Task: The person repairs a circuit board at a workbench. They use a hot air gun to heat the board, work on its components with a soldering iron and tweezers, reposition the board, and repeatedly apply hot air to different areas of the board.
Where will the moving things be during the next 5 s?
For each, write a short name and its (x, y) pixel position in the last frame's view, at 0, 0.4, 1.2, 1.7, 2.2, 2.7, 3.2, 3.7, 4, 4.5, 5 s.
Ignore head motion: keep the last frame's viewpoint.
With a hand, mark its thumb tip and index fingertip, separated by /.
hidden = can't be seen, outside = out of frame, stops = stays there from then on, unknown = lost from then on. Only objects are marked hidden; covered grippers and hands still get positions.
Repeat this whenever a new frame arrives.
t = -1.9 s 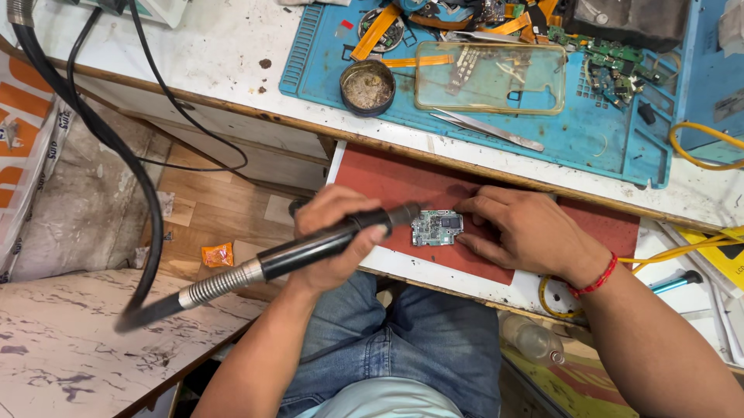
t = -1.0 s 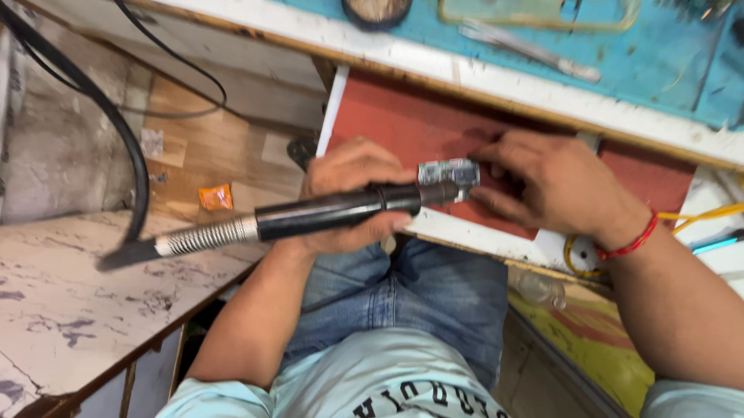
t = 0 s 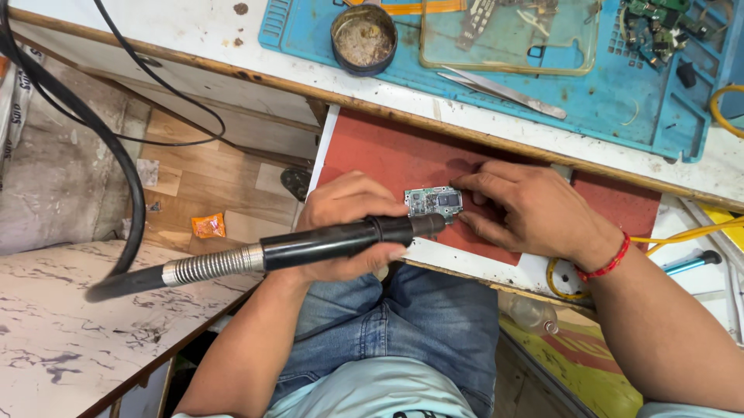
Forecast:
black hot air gun: (316, 245) (292, 217) (291, 241) (303, 242) (267, 228) (264, 229) (254, 226) (248, 238) (263, 251) (273, 247) (278, 248)
left hand: (398, 242)/(393, 204) (386, 225)/(385, 193) (386, 238)/(379, 200) (388, 235)/(380, 199) (362, 211)/(357, 189) (361, 203)/(356, 182) (345, 193)/(343, 175) (346, 211)/(346, 192) (361, 229)/(356, 203) (365, 225)/(360, 201) (375, 234)/(367, 194)
right hand: (464, 224)/(455, 186) (467, 215)/(457, 177) (454, 221)/(443, 185) (460, 221)/(449, 183) (456, 216)/(446, 180) (456, 219)/(446, 183) (455, 217)/(445, 182) (452, 222)/(444, 186) stops

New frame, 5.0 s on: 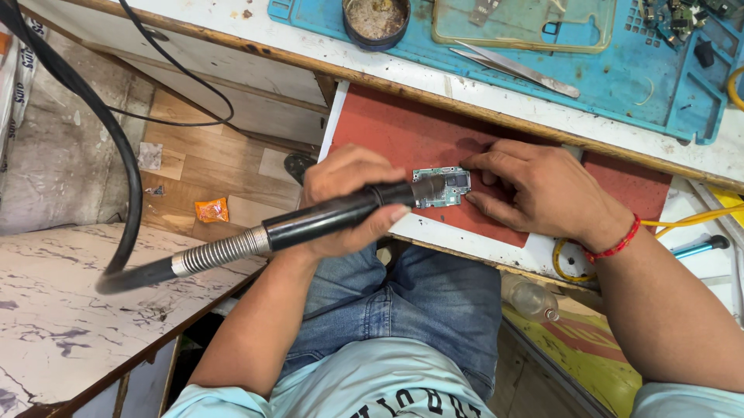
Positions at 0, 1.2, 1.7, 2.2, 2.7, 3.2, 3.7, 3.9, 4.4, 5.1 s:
black hot air gun: (316, 221) (291, 233) (311, 338) outside outside outside stops
small green circuit board: (442, 187) (456, 181) (440, 181) (440, 181) (440, 181) (440, 181) (440, 180) (440, 178) (444, 175) (445, 175)
metal tweezers: (518, 70) (518, 70) (518, 70) (518, 70) (518, 70) (518, 70) (601, 154) (592, 215) (503, 244) (506, 245)
left hand: (406, 211)/(397, 172) (389, 206)/(378, 175) (371, 347)/(356, 269) outside outside (363, 116)/(358, 104) (421, 210)/(413, 159) (420, 206)/(411, 158) (426, 197)/(418, 152) (424, 195)/(418, 151)
right hand: (473, 202)/(465, 166) (490, 200)/(483, 164) (407, 292)/(375, 243) (499, 247)/(559, 224) (505, 230)/(526, 230) (551, 140)/(564, 128) (588, 164)/(605, 167) (571, 214)/(584, 210) (480, 212)/(493, 210) (485, 209)/(499, 209)

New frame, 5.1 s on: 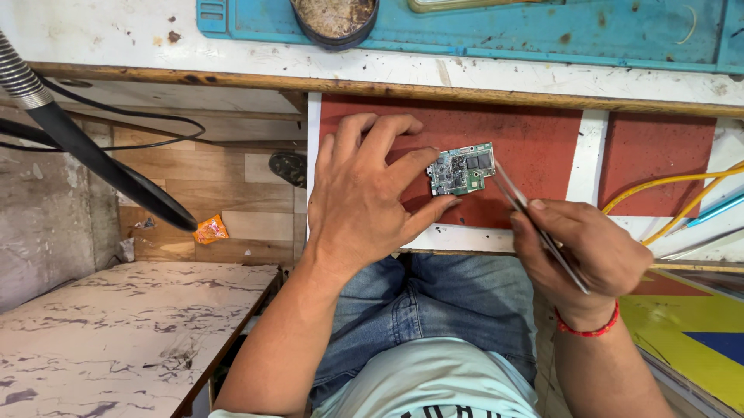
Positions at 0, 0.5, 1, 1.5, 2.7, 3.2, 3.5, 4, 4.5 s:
metal tweezers: (539, 230) (519, 227) (517, 224) (515, 224) (505, 224) (506, 224) (509, 225) (519, 230) (524, 229)
right hand: (520, 207)/(539, 206) (500, 213)/(516, 207) (497, 211)/(513, 205) (494, 212)/(511, 205) (489, 215)/(499, 205) (490, 216)/(500, 204) (492, 214)/(502, 203) (503, 216)/(517, 211) (508, 211)/(524, 211)

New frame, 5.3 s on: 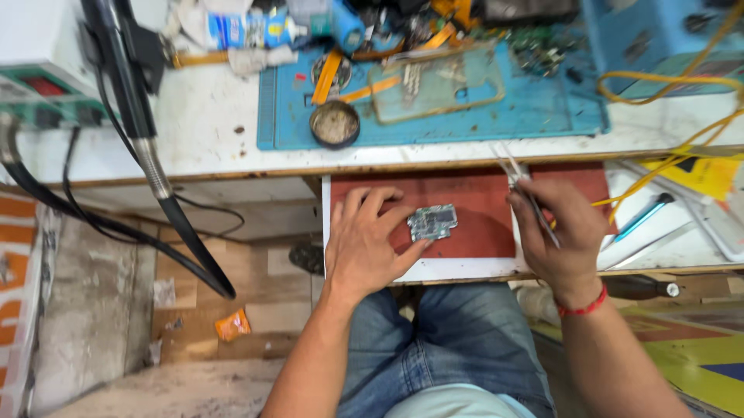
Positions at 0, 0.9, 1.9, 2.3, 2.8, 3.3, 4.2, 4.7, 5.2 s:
metal tweezers: (529, 197) (520, 108) stops
yellow soldering iron: hidden outside (565, 261) (557, 262) (556, 263) (551, 266) (549, 263) (562, 263) (559, 259)
right hand: (514, 195)/(524, 185) outside (571, 264)/(574, 244) (566, 266)/(570, 248) (566, 264)/(567, 246) (562, 265)/(564, 250) (557, 261)/(559, 247) (571, 267)/(579, 249) (560, 269)/(571, 250)

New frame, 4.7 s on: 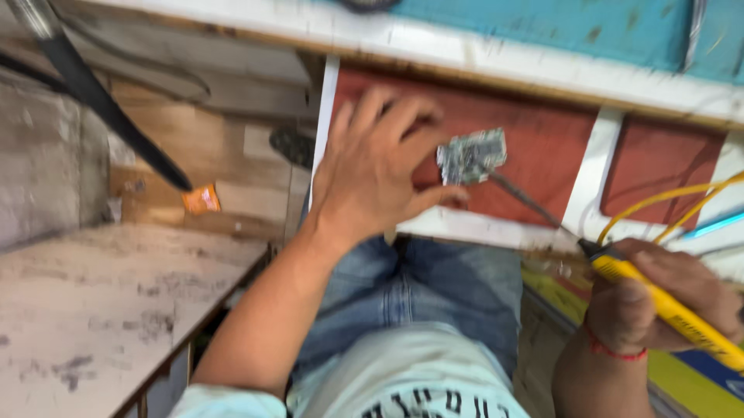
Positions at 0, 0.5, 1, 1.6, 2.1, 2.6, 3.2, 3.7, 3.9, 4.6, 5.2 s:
yellow soldering iron: (616, 268) (612, 260) (608, 261) (601, 256) (592, 252) (591, 255) (591, 255) (602, 253) (596, 255) (596, 261) (591, 264)
right hand: (632, 282)/(646, 256) (610, 275)/(631, 251) (605, 271)/(626, 255) (617, 274)/(623, 249) (600, 260)/(610, 242) (601, 265)/(609, 245) (605, 269)/(613, 248) (637, 283)/(630, 243) (603, 260)/(617, 238) (579, 249)/(603, 237) (573, 256)/(591, 237)

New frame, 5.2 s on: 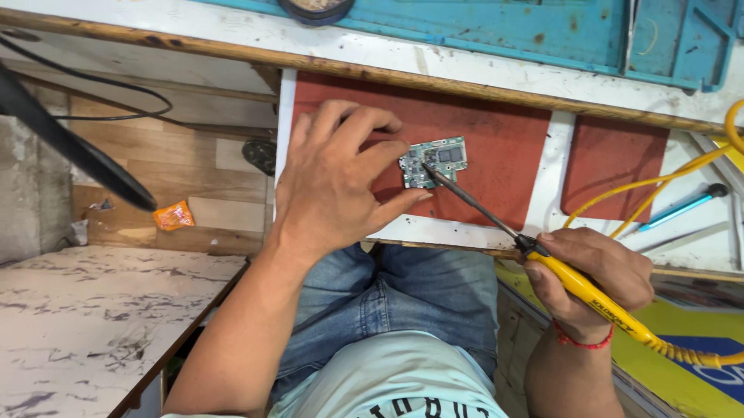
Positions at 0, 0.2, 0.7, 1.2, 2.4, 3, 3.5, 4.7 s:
metal tweezers: (630, 35) (630, 35) (630, 35) (630, 35) hidden (387, 178) (375, 167) (392, 164)
yellow soldering iron: (551, 264) (559, 266) (554, 259) (560, 266) (566, 267) (559, 267) (568, 262) (555, 262)
left hand: (418, 200)/(405, 153) (419, 199)/(406, 152) (419, 196)/(407, 155) (418, 198)/(406, 155) (712, 81)/(732, 68) (361, 170)/(358, 156) (370, 161)/(368, 150) (399, 163)/(395, 147)
right hand: (534, 256)/(550, 236) (539, 254)/(561, 240) (536, 244)/(552, 236) (547, 255)/(560, 241) (545, 248)/(559, 238) (538, 248)/(550, 240) (546, 247)/(557, 236) (535, 242)/(550, 237)

